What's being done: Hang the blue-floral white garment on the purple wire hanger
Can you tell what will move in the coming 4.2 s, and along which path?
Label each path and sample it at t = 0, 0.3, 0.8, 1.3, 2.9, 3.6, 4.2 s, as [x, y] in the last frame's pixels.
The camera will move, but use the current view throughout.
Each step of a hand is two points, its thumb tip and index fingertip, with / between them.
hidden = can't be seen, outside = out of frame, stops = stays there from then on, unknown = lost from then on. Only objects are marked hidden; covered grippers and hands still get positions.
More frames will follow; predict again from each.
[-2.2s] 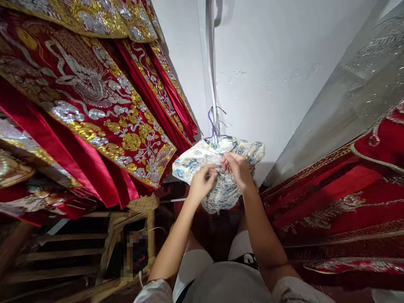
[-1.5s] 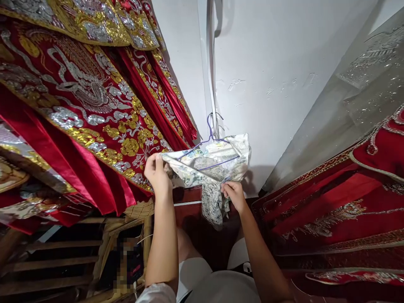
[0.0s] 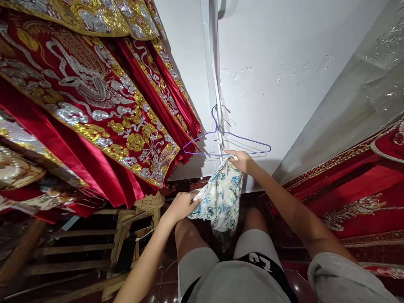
blue-floral white garment: [221, 199] [225, 182] [228, 178] [238, 182] [195, 238] [221, 177] [214, 177]
purple wire hanger: [223, 141] [223, 141] [221, 141] [221, 142] [212, 198] [220, 144] [220, 142]
left hand: [203, 203]/[194, 206] [194, 184]/[190, 183] [189, 159]/[195, 155] [191, 147]/[194, 145] [241, 179]/[246, 175] [204, 188]/[202, 186] [195, 194]/[191, 191]
right hand: [230, 160]/[224, 154] [245, 162]/[238, 162] [258, 152]/[263, 130] [258, 142]/[258, 150] unknown

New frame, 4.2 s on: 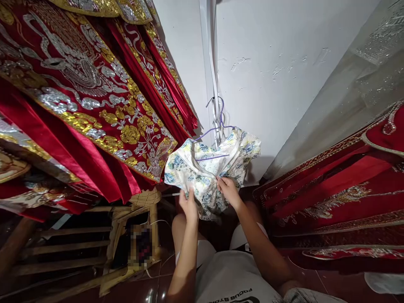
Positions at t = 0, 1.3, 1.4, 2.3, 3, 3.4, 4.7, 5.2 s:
blue-floral white garment: [211, 171] [221, 173] [219, 171] [223, 190] [220, 189] [220, 173] [224, 170] [239, 170]
purple wire hanger: [215, 137] [215, 137] [215, 137] [215, 137] [215, 137] [215, 137] [222, 132] [224, 133]
left hand: [192, 188]/[188, 186] [220, 143]/[221, 143] [209, 137]/[210, 139] [222, 177]/[221, 173] [190, 201]/[185, 205] [195, 156]/[192, 159] [193, 148]/[187, 155] [201, 140]/[201, 138]
right hand: [216, 178]/[218, 188] [222, 145]/[220, 153] [220, 150]/[221, 159] [225, 168]/[213, 177] [237, 154]/[232, 152] [244, 164]/[237, 160] [246, 135]/[247, 136] [277, 141]/[261, 158]

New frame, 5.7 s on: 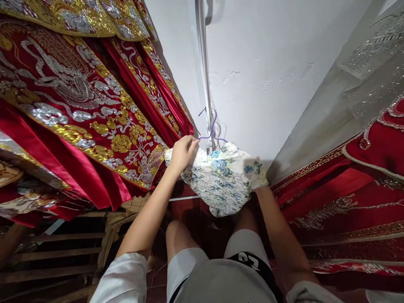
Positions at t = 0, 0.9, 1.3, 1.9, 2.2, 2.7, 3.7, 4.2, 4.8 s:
blue-floral white garment: [223, 178] [195, 211] [206, 177] [218, 173] [215, 171] [207, 169] [213, 174] [211, 180] [212, 184]
purple wire hanger: [213, 141] [196, 182] [207, 140] [212, 147] [210, 143] [208, 140] stops
left hand: [200, 141]/[200, 144] [196, 169]/[197, 177] [202, 119]/[202, 121] [210, 128]/[209, 134] [210, 143]/[209, 138] [201, 197]/[202, 193] [220, 201]/[218, 206] [210, 157]/[211, 158] [183, 182]/[184, 187]

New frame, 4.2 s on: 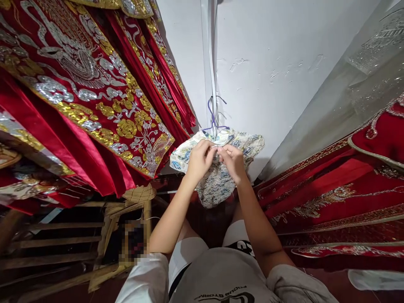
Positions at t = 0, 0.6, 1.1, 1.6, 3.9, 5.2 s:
blue-floral white garment: [216, 168] [214, 174] [216, 193] [207, 190] [216, 168] [202, 216]
purple wire hanger: [214, 129] [214, 129] [214, 129] [214, 129] [210, 130] [213, 173]
left hand: [216, 146]/[216, 147] [186, 172]/[187, 177] [212, 181]/[214, 170] [192, 198]/[182, 194] [184, 138]/[184, 131] [227, 164]/[221, 154]
right hand: [218, 149]/[219, 157] [216, 179]/[219, 187] [210, 184]/[208, 182] [223, 149]/[218, 143] [243, 155]/[238, 156] [223, 157]/[222, 148]

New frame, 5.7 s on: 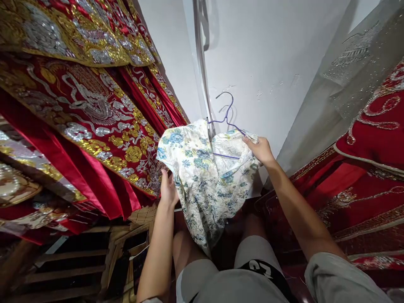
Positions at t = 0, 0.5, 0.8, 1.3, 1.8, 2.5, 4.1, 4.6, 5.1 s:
blue-floral white garment: [207, 178] [209, 177] [209, 181] [206, 184] [206, 183] [219, 174] [224, 205] [212, 214] [212, 200]
purple wire hanger: [226, 133] [220, 146] [213, 148] stops
left hand: [165, 167]/[180, 167] [194, 190]/[193, 186] [194, 194]/[193, 191] [201, 205]/[197, 199] [202, 204]/[197, 199] [224, 206]/[227, 207] [225, 193]/[227, 193] [205, 196]/[203, 207] [192, 205]/[178, 216]
right hand: [243, 139]/[247, 147] [242, 147]/[247, 153] [235, 146]/[239, 152] [226, 191]/[226, 196] [215, 196]/[218, 204] [221, 164]/[221, 171] [224, 181]/[215, 189] [215, 199]/[212, 197] [220, 163]/[214, 159]

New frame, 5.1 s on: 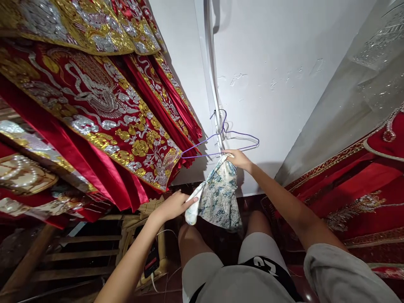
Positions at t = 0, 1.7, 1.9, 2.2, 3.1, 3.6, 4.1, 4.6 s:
blue-floral white garment: [218, 196] [256, 178] [255, 199] [241, 213] [207, 192] [227, 177] [222, 173] [225, 169]
purple wire hanger: [221, 143] [239, 131] [234, 161] [217, 170] [202, 160] [219, 148] [218, 144] [218, 144]
left hand: [198, 200]/[184, 210] [212, 138]/[214, 135] [229, 151]/[229, 153] [216, 164]/[218, 170] [204, 139]/[201, 148] [226, 130]/[222, 140] [210, 164]/[212, 162] [223, 195]/[224, 196]
right hand: [227, 159]/[221, 154] [277, 133]/[273, 148] [263, 170]/[266, 183] [223, 196]/[244, 196] [232, 183]/[235, 192] [226, 182]/[230, 194] [227, 183]/[228, 191] [224, 191]/[226, 200]

